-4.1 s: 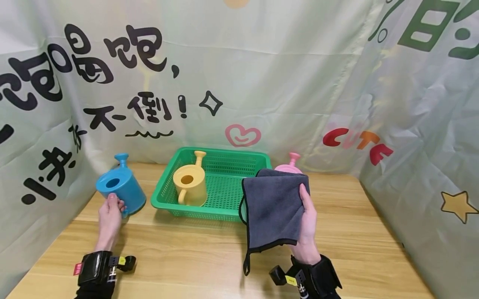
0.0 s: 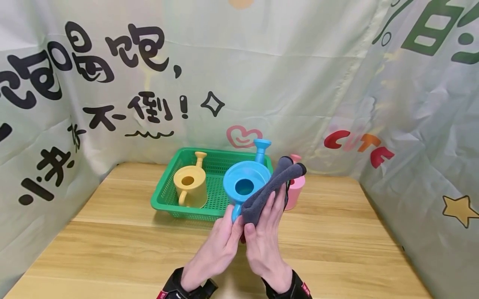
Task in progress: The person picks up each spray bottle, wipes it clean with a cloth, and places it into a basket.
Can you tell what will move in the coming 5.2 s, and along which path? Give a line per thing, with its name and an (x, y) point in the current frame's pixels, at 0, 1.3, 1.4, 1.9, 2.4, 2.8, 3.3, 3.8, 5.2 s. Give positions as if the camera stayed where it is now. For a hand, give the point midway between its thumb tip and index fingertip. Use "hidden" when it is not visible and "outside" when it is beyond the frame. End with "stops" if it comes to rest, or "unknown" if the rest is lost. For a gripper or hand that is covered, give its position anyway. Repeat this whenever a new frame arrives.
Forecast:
blue watering can: (247, 185) (249, 187) (250, 187) (252, 194) (249, 188) (248, 189) (252, 195) (251, 192) (248, 189)
left hand: (250, 218) (252, 224) (253, 223) (253, 230) (253, 223) (254, 225) (256, 231) (255, 229) (252, 228)
right hand: (265, 209) (268, 213) (269, 211) (286, 196) (269, 210) (271, 206) (287, 193) (276, 206) (269, 212)

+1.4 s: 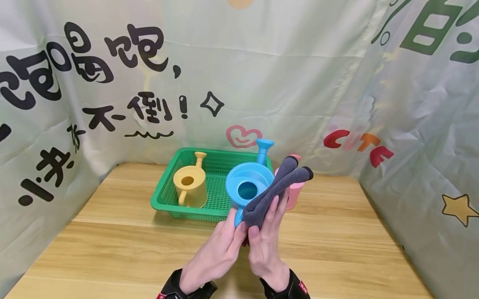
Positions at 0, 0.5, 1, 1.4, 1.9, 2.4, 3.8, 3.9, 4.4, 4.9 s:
right hand: (269, 211) (286, 195) (268, 209) (270, 206) (287, 192) (275, 206) (268, 212) (266, 212) (261, 208) (271, 200)

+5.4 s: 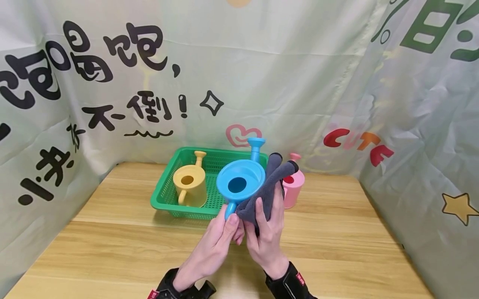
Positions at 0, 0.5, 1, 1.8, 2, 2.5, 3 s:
blue watering can: (241, 184) (245, 191) (245, 187) (248, 197) (249, 197) (252, 195) (254, 196)
dark gray cloth: (267, 189) (272, 187) (271, 191) (277, 191) (278, 191) (281, 189) (288, 188)
left hand: (244, 221) (245, 226) (246, 224) (248, 230) (249, 231) (250, 231) (246, 232)
right hand: (255, 208) (271, 198) (261, 209) (280, 189) (281, 189) (280, 193) (289, 186)

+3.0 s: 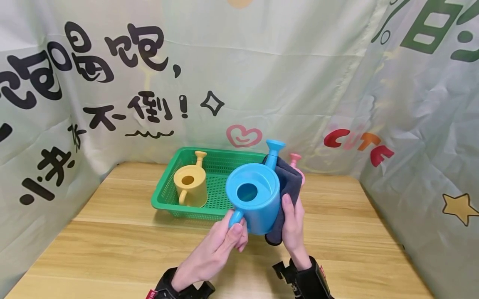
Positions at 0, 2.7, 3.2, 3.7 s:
blue watering can: (254, 196) (252, 231) (242, 219) (249, 225)
dark gray cloth: (288, 188) (244, 182) (247, 180) (251, 178)
left hand: (246, 232) (227, 207) (218, 201) (223, 204)
right hand: (290, 186) (287, 230) unknown

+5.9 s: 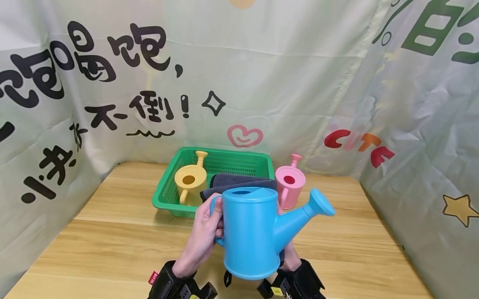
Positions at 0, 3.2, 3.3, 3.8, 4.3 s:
blue watering can: (253, 232) (250, 223) (251, 225) (252, 229) (233, 208)
dark gray cloth: hidden hidden hidden (248, 178) (265, 245)
left hand: (228, 205) (225, 203) (226, 204) (226, 205) (204, 191)

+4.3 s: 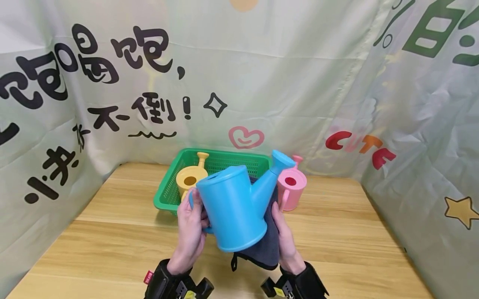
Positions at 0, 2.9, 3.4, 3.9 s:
blue watering can: (234, 208) (249, 225) (252, 231) (235, 214)
left hand: (206, 192) (225, 201) (228, 204) (211, 190)

